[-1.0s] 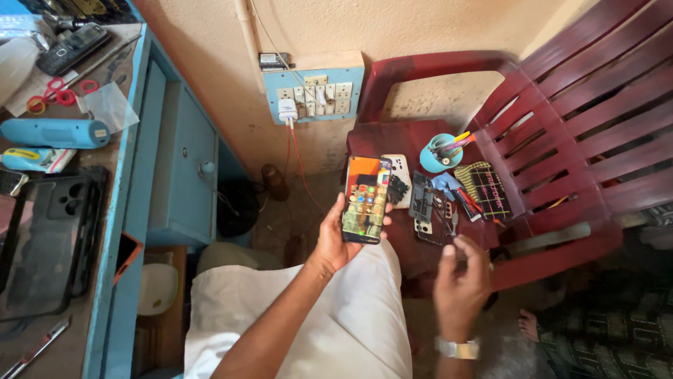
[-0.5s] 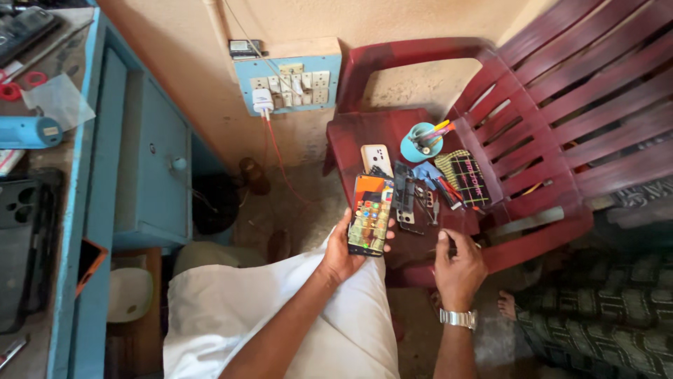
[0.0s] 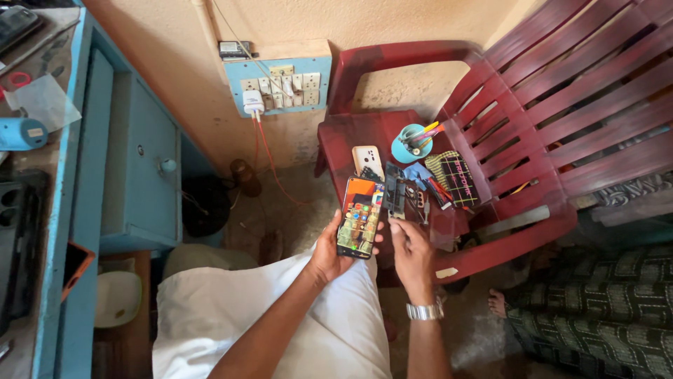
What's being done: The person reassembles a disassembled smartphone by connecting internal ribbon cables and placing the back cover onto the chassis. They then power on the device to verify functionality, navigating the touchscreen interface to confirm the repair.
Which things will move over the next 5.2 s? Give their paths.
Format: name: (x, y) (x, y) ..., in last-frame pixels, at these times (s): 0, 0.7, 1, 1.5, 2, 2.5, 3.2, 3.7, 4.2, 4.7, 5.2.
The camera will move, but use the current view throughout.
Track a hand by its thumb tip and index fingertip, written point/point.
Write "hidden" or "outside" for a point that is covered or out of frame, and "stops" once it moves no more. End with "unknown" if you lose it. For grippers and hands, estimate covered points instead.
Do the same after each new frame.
right hand: (395, 226)/(392, 221) (380, 205)/(383, 199) (383, 212)/(383, 202) (384, 199)/(384, 205) (394, 214)/(389, 208) (364, 246)/(374, 219) (360, 252)/(375, 218) stops

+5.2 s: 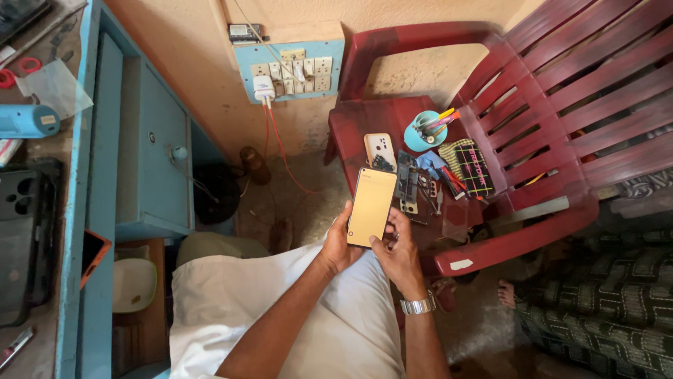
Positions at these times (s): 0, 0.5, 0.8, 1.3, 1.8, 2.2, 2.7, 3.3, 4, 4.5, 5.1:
right hand: (371, 238)/(387, 208) (367, 235)/(385, 208) (396, 207)/(388, 209) (375, 234)/(388, 208) (366, 238)/(388, 207) (373, 236)/(388, 209) (436, 227)/(446, 209) (441, 226)/(446, 218) (436, 234)/(440, 223) (350, 265)/(355, 242) (370, 263)/(374, 247)

